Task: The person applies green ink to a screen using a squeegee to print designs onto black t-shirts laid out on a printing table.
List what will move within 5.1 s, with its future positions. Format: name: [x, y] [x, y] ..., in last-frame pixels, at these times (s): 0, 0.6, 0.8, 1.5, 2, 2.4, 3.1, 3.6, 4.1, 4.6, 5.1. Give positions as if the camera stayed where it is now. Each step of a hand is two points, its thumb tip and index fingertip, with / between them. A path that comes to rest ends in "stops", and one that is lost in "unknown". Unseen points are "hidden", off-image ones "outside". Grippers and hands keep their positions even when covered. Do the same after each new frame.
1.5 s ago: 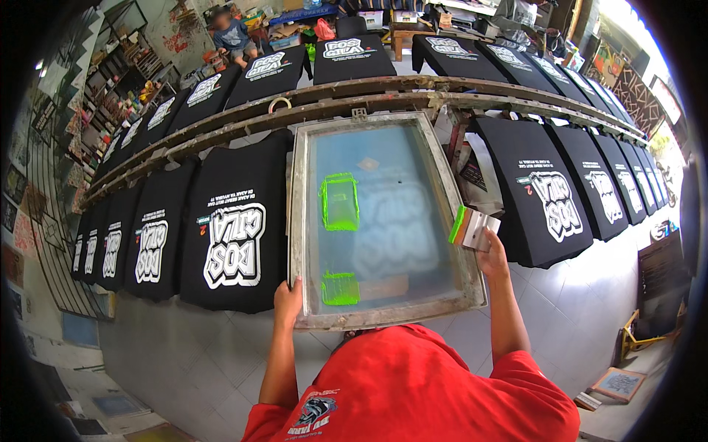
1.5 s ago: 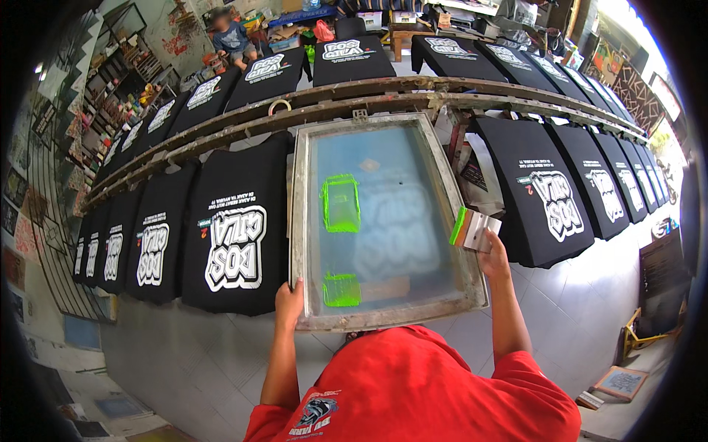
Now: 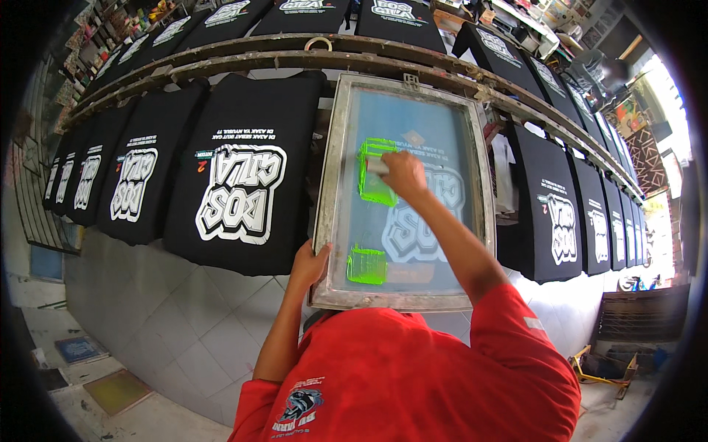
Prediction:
metal-framed printing screen: [407, 190] [407, 189] [405, 190] [408, 194] [409, 191] [407, 189] [409, 190] [412, 191] [350, 175] [227, 180] [229, 178]
small metal-handled squeegee: [383, 165] [381, 165] [383, 190] [454, 192] [385, 161] [387, 143] [412, 179] [490, 238] [460, 235] [335, 217] [327, 215]
left hand: [329, 244]/[323, 243] [329, 243]/[325, 243] [328, 244]/[323, 244] [328, 238]/[323, 239] [329, 241]/[323, 242] [328, 240]/[323, 241] [331, 237]/[324, 239] [323, 239]/[316, 242] [242, 231]/[245, 236] [158, 221]/[167, 230] [163, 215]/[171, 225]
right hand: [382, 175]/[387, 165] [384, 170]/[385, 164] [388, 194]/[389, 184] [461, 195]/[462, 190] [384, 169]/[388, 162] [385, 155]/[393, 147] [417, 183]/[420, 177] [504, 237]/[498, 233] [473, 239]/[466, 231] [348, 221]/[347, 213] [337, 218]/[340, 211]

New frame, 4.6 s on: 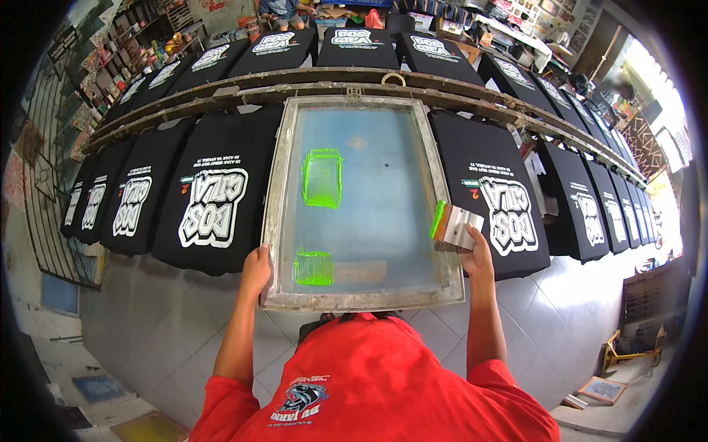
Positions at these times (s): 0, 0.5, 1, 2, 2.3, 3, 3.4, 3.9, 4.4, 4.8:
metal-framed printing screen: [358, 199] [353, 197] [354, 197] [354, 196] [350, 195] stops
small metal-handled squeegee: [456, 225] [449, 225] [448, 228] [422, 199] [327, 156] [325, 170] [315, 173] [325, 160] [325, 169] [325, 184]
left hand: [264, 244]/[268, 255] [264, 239]/[268, 250] [271, 237]/[269, 249] [272, 263]/[273, 265] [276, 263]/[278, 263] stops
right hand: [470, 226]/[463, 222] [461, 226]/[456, 222] [461, 230]/[455, 224] [430, 200]/[430, 195] [333, 161]/[336, 150] [328, 178]/[329, 168] [326, 175]/[317, 169] [333, 165]/[331, 159] [332, 176]/[332, 169] [329, 189]/[328, 181]

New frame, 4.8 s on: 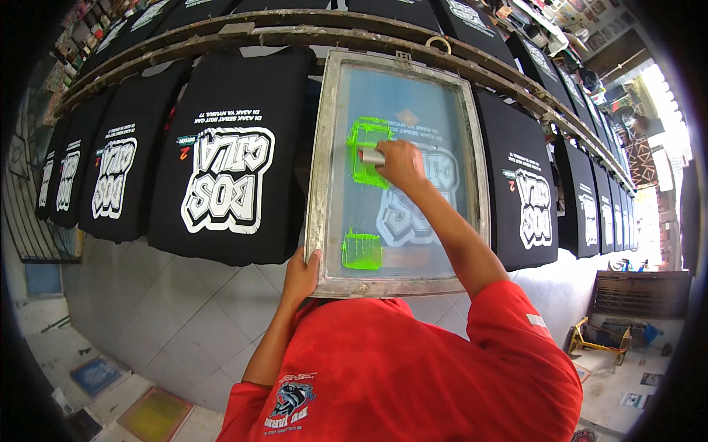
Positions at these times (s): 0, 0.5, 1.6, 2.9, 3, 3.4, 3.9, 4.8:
metal-framed printing screen: [400, 170] [402, 174] [402, 169] [408, 170] [407, 172] [345, 162] [200, 187] [210, 165]
small metal-handled squeegee: [377, 157] [421, 163] [376, 128] [487, 207] [493, 205] [468, 207] [312, 210] [324, 181]
left hand: [317, 250]/[315, 250] [317, 246]/[314, 246] [316, 249]/[313, 247] [311, 239]/[308, 244] [311, 241]/[308, 247] [236, 244]/[240, 247] [132, 246]/[141, 251] [145, 220]/[152, 227]
right hand: [382, 163]/[382, 153] [426, 161]/[423, 157] [384, 135]/[381, 126] [501, 211]/[493, 206] [505, 212]/[497, 206] [480, 215]/[472, 205] [322, 217]/[319, 205] [333, 188]/[332, 178]

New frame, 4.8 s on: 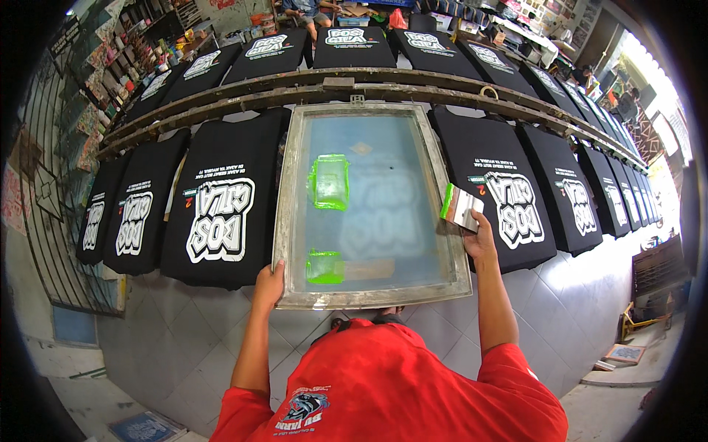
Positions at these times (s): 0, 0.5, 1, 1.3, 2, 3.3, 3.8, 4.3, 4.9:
metal-framed printing screen: [366, 202] [367, 201] [366, 200] [363, 198] [362, 196] [360, 194] [359, 197] [362, 198] [331, 198]
small metal-handled squeegee: [462, 208] [465, 212] [443, 186] [348, 164] [335, 179] [337, 163] [337, 201] [437, 204] [452, 229]
left hand: [280, 261]/[281, 270] [286, 261]/[285, 269] [288, 264]/[289, 271] [293, 262]/[294, 268] [299, 266]/[296, 271] [298, 265]/[297, 271] [297, 265]/[297, 271] [294, 260]/[297, 267] [249, 261]/[255, 267]
right hand: [473, 211]/[466, 206] [475, 214]/[468, 210] [453, 186]/[447, 181] [358, 167]/[361, 158] [345, 187]/[342, 179] [344, 171]/[343, 165] [346, 204]/[346, 198] [444, 204]/[441, 202] [463, 229]/[457, 224]

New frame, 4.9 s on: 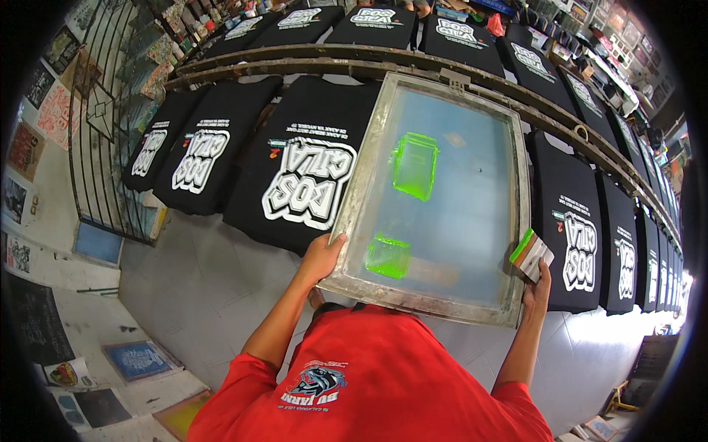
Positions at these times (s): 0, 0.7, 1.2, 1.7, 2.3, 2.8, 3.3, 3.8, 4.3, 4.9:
metal-framed printing screen: [440, 193] [293, 174] [295, 165] [306, 168] [307, 165] [298, 159] stops
small metal-handled squeegee: [531, 255] [367, 216] [386, 214] [396, 220] [294, 128] [287, 149] [288, 139] [287, 129] [287, 136] [280, 156]
left hand: [342, 234]/[342, 240] [213, 204]/[219, 208] [226, 198]/[231, 205] [233, 201]/[237, 207] [236, 204]/[241, 210] [240, 206]/[245, 214] stops
right hand: [542, 260]/[535, 253] [376, 219]/[374, 215] [394, 217]/[394, 211] [404, 222]/[404, 218] [294, 131]/[306, 124] [291, 156]/[292, 151] [293, 145]/[292, 139] [290, 140]/[293, 132] [291, 143]/[293, 136] [284, 164]/[292, 158]

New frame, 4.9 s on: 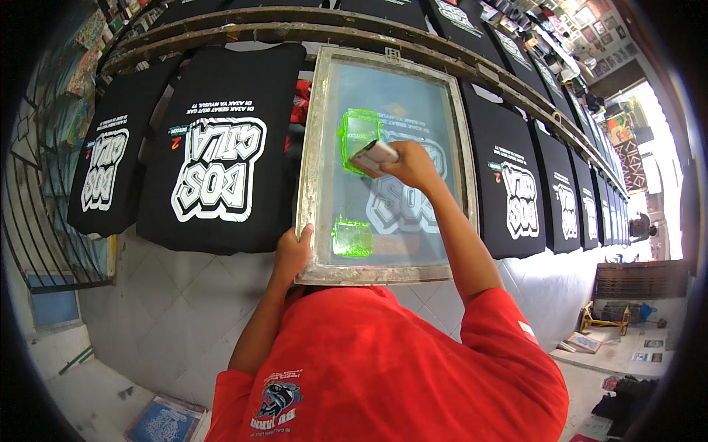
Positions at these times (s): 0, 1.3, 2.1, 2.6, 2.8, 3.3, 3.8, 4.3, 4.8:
metal-framed printing screen: [388, 161] [226, 159] [190, 160] [205, 155] [207, 155] [217, 150] [210, 147] stops
small metal-handled squeegee: [374, 157] [329, 207] [285, 194] [306, 190] [310, 189] [266, 145] [189, 106] [181, 129] [177, 153]
left hand: [310, 226]/[306, 234] [136, 227]/[144, 223] [128, 213]/[136, 215] [139, 209]/[147, 213] [143, 210]/[150, 214] [143, 212]/[151, 218] [152, 212]/[160, 220] stops
right hand: [387, 168]/[391, 160] [347, 210]/[344, 198] [292, 198]/[293, 189] [315, 194]/[316, 185] [318, 194]/[319, 186] [268, 147]/[275, 140] [190, 111]/[197, 103] [185, 136]/[187, 131] [182, 155]/[186, 149]

